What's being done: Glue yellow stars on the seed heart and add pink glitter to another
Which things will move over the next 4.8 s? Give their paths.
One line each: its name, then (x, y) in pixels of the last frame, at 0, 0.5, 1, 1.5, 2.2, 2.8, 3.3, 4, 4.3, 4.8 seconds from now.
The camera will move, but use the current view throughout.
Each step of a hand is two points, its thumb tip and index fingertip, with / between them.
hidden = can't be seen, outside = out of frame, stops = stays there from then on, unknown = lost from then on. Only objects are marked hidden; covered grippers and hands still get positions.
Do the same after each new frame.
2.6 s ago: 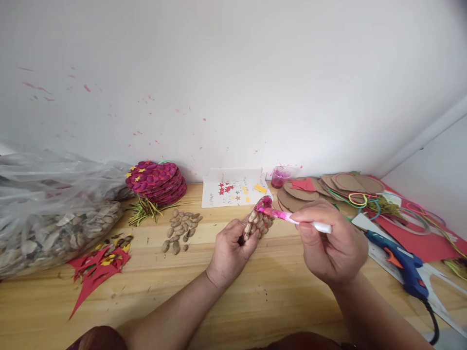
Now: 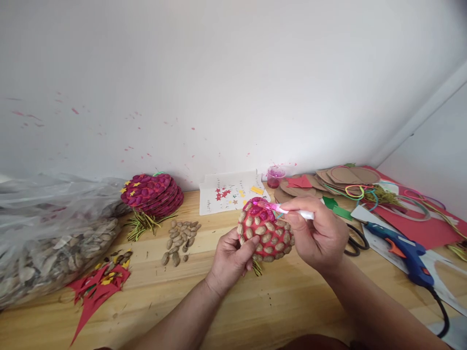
white-handled paintbrush with pink tip: (287, 210) (282, 213) (281, 213) (282, 211) (282, 209) (282, 209) (283, 211) (278, 214) (281, 208) (278, 210)
right hand: (289, 214)/(284, 210) (283, 217)/(279, 213) (282, 216)/(278, 213) (283, 215)/(279, 212) (285, 213)/(279, 210) (284, 213)/(280, 210) (285, 212)/(280, 210) (280, 217)/(275, 215) (284, 210)/(279, 208) (282, 210)/(277, 208)

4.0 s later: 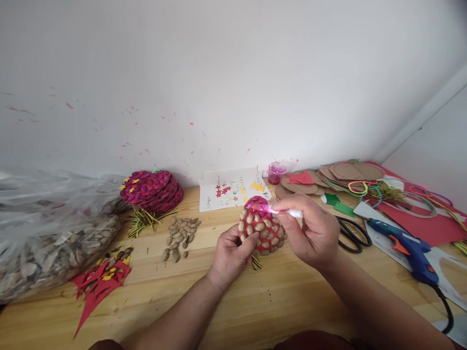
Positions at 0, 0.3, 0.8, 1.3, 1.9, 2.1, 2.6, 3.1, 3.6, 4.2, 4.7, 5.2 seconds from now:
white-handled paintbrush with pink tip: (279, 211) (282, 205) (279, 207) (280, 200) (299, 179) (303, 158) (276, 166) (280, 164) (279, 164) (289, 182) (281, 203) (283, 202)
right hand: (281, 214)/(276, 211) (285, 207)/(280, 205) (283, 206)/(278, 204) (287, 196)/(281, 197) (311, 171)/(302, 174) (313, 150)/(308, 156) (273, 163)/(275, 168) (275, 162)/(277, 167) (277, 161)/(280, 165) (299, 174)/(292, 176) (285, 202)/(279, 200) (286, 202)/(280, 199)

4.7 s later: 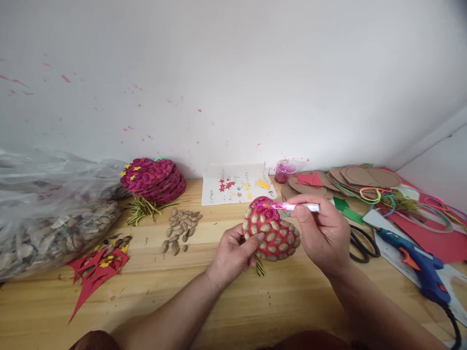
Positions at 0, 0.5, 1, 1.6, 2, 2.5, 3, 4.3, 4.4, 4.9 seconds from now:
white-handled paintbrush with pink tip: (292, 206) (294, 205) (287, 208) (288, 214) (290, 210) (288, 209) (291, 206) (283, 213) (282, 214) (286, 214)
right hand: (297, 206)/(290, 203) (298, 206)/(291, 202) (293, 210)/(286, 207) (289, 217)/(284, 212) (293, 214)/(288, 210) (295, 209)/(288, 206) (296, 209)/(290, 205) (287, 216)/(282, 214) stops

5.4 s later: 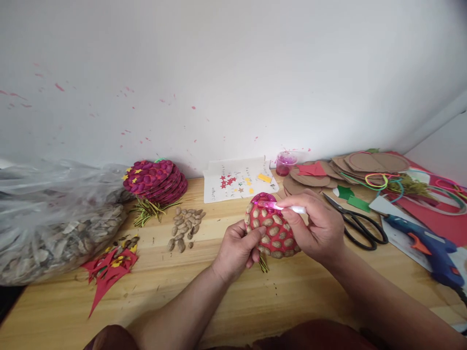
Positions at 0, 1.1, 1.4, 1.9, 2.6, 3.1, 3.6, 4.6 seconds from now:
white-handled paintbrush with pink tip: (281, 207) (282, 206) (285, 205) (292, 196) (298, 200) (299, 204) (288, 206) (283, 209)
right hand: (286, 208)/(280, 206) (286, 206)/(280, 206) (289, 204)/(283, 203) (298, 195)/(293, 195) (302, 204)/(298, 198) (301, 207)/(297, 203) (289, 208)/(284, 205) (286, 211)/(280, 209)

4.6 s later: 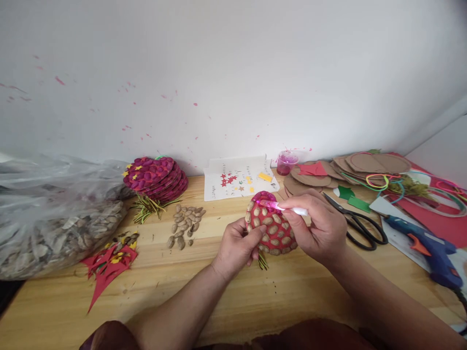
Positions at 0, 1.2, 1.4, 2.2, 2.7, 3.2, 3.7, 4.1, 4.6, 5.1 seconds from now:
white-handled paintbrush with pink tip: (285, 208) (283, 209) (283, 210) (283, 209) (314, 163) (289, 159) (289, 152) (292, 150) (305, 155) (293, 203)
right hand: (287, 210)/(281, 208) (286, 213)/(280, 211) (286, 213)/(280, 212) (285, 212)/(280, 211) (319, 162)/(314, 159) (285, 153)/(288, 161) (286, 146)/(288, 152) (290, 147)/(292, 150) (316, 144)/(310, 148) (304, 200)/(296, 197)

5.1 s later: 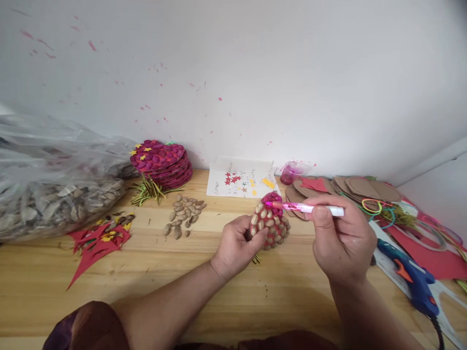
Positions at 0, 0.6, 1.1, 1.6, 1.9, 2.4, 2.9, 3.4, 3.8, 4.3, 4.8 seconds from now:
white-handled paintbrush with pink tip: (304, 208) (317, 226) (312, 226) (312, 227) (311, 230) (307, 232) (310, 232) (304, 238) (298, 237) (297, 241) (295, 242)
right hand: (316, 206)/(307, 202) (325, 226)/(319, 220) (315, 227)/(315, 222) (312, 229)/(312, 223) (311, 231)/(312, 227) (308, 233)/(307, 228) (311, 232)/(310, 226) (305, 238)/(304, 235) (300, 240)/(297, 237) (297, 242)/(294, 240) (294, 242)/(291, 243)

